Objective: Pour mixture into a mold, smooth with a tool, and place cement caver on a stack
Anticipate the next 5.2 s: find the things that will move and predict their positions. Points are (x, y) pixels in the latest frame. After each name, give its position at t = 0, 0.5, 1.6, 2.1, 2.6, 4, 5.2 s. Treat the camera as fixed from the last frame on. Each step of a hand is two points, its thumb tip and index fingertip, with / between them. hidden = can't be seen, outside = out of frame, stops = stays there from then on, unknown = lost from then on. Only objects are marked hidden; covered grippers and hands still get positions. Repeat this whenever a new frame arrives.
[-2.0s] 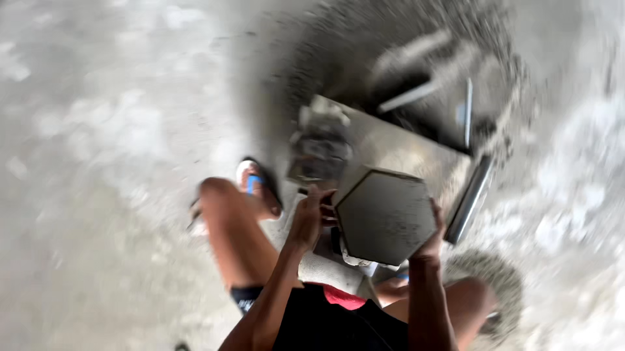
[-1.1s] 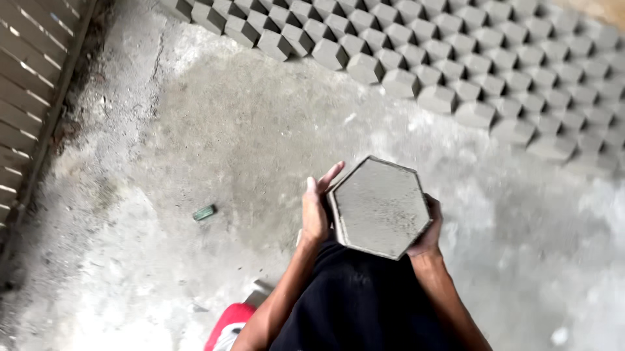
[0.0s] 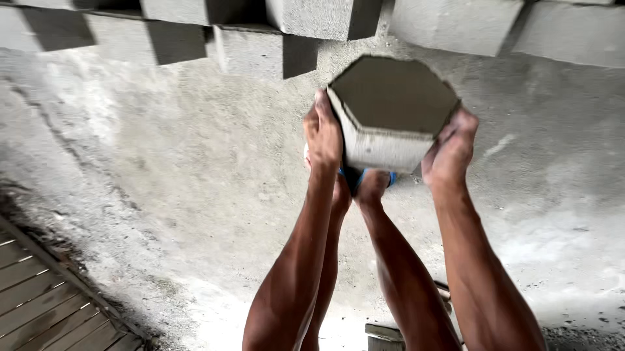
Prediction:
hexagonal cement paver: (391, 107) (388, 68) (378, 70) hidden hidden hidden hidden
black hexagonal plate: hidden hidden (375, 206) outside outside outside outside
left hand: (319, 89)/(339, 92) (327, 45)/(348, 58) (311, 197)/(309, 173) outside outside outside outside
right hand: (463, 97)/(438, 78) (451, 68)/(433, 62) (427, 207)/(423, 206) outside outside outside outside

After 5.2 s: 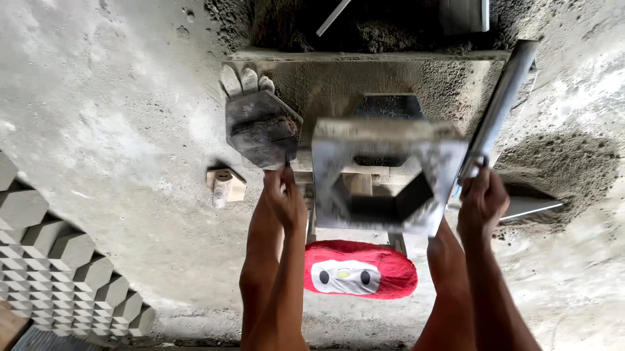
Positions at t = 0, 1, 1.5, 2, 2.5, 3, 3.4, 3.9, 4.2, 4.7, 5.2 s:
steel mold with hexagonal opening: (384, 183) (392, 113) (389, 130) (390, 125) stops
cream-handled metal scraper: (334, 17) (334, 17) (334, 17) outside outside outside outside outside outside (372, 59) (348, 102)
gray metal scraper: (465, 17) (465, 17) (465, 17) outside outside outside outside outside outside (480, 113) (416, 166)
left hand: (289, 172)/(285, 164) (342, 142)/(318, 126) (342, 159)/(318, 135) (371, 1)/outside outside outside outside outside outside (352, 94)/(346, 65) (349, 137)/(342, 112)
right hand: (488, 166)/(470, 191) (504, 118)/(486, 120) (498, 149)/(484, 148) outside outside outside outside outside outside (486, 121)/(478, 125) (419, 163)/(391, 148)

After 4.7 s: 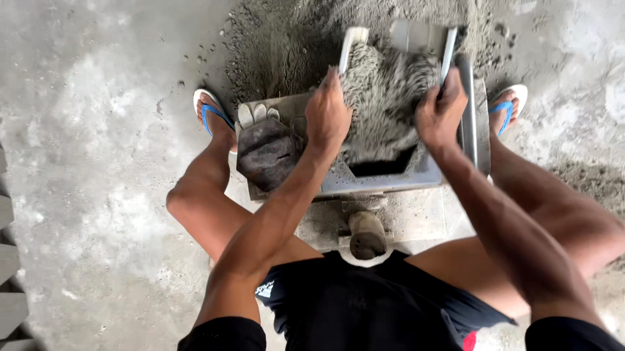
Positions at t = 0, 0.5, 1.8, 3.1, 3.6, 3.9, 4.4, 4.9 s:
cream-handled metal scraper: (347, 63) (336, 110) hidden (345, 94) (336, 93) (356, 112) (325, 91) (292, 36)
gray metal scraper: (430, 54) (397, 111) (366, 57) (390, 205) (381, 104) (383, 107) (413, 129) (441, 2)
left hand: (337, 92)/(329, 70) (342, 137)/(333, 119) unknown
right hand: (446, 84)/(440, 87) (402, 122)/(375, 118) (370, 67)/(367, 70) (423, 177)/(405, 182) (418, 110)/(410, 114) (419, 145)/(410, 118) (444, 149)/(435, 149) (442, 33)/(460, 24)

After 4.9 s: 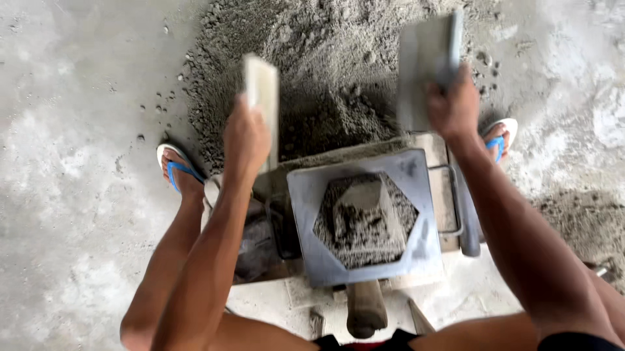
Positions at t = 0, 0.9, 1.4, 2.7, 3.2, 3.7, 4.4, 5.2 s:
metal pipe: (466, 200) hidden hidden (509, 194) (411, 277) (419, 288) (451, 300) (460, 185)
cream-handled metal scraper: (261, 112) (308, 105) stops
gray metal scraper: (430, 72) hidden hidden hidden hidden (395, 82) stops
wooden hexagonal tamper: hidden (201, 347) (201, 344) (397, 217) (388, 217) (382, 232) (383, 227) (359, 257)
left hand: (258, 116)/(245, 106) (190, 300)/(159, 301) (205, 329)/(195, 324) (426, 229)/(404, 185) (352, 221)/(347, 194) (347, 222)/(340, 201) (368, 224)/(358, 199) (367, 221)/(362, 182)
right hand: (430, 93)/(448, 82) (128, 332)/(120, 324) outside (544, 166)/(539, 166) (414, 279)/(407, 277) (404, 261)/(400, 288) (452, 266)/(433, 290) (389, 231)/(363, 203)

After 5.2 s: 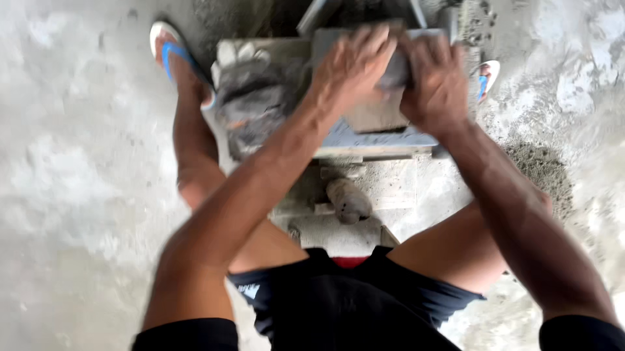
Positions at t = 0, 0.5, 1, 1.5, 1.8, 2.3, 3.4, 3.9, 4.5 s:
wooden hexagonal tamper: (379, 80) (159, 231) (129, 268) hidden hidden hidden hidden hidden hidden
wide steel scraper: (550, 208) (550, 208) (550, 208) (550, 208) (550, 208) (504, 234) outside (508, 56) (388, 71)
left hand: (374, 93)/(381, 42) (191, 223)/(152, 219) (169, 160)/(156, 143) (389, 63)/(358, 34) (622, 137)/outside outside (443, 72)/(439, 48) (388, 72)/(364, 39) (308, 86)/(306, 54)
right hand: (401, 79)/(390, 33) (172, 210)/(163, 200) (216, 165)/(211, 149) (488, 100)/(523, 63) (618, 233)/outside (509, 233)/(507, 233) (610, 169)/(621, 188) (487, 79)/(481, 98) (417, 37)/(402, 39)

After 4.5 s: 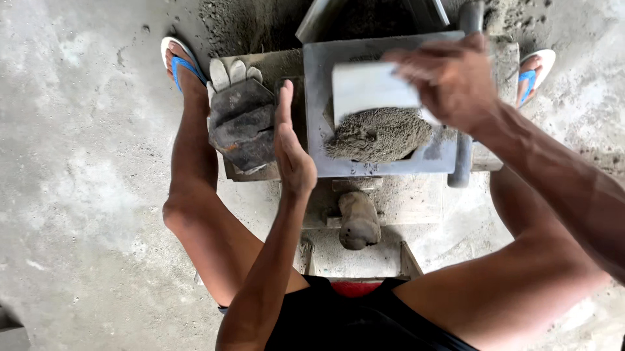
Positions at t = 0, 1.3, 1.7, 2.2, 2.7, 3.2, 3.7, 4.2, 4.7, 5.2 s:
wide steel scraper: (386, 93) (489, 81) (410, 101) (475, 93) outside (571, 235) (609, 204) (572, 226) (545, 200) outside
left hand: (279, 129)/(280, 90) (349, 94)/(344, 58) (298, 112)/(295, 76) (361, 112)/(349, 75) outside outside outside outside outside outside
right hand: (411, 60)/(394, 62) (500, 77)/(510, 80) (430, 112)/(438, 106) (484, 96)/(509, 99) outside (619, 257)/(616, 243) outside (617, 232)/(617, 218) (596, 202)/(582, 194) outside

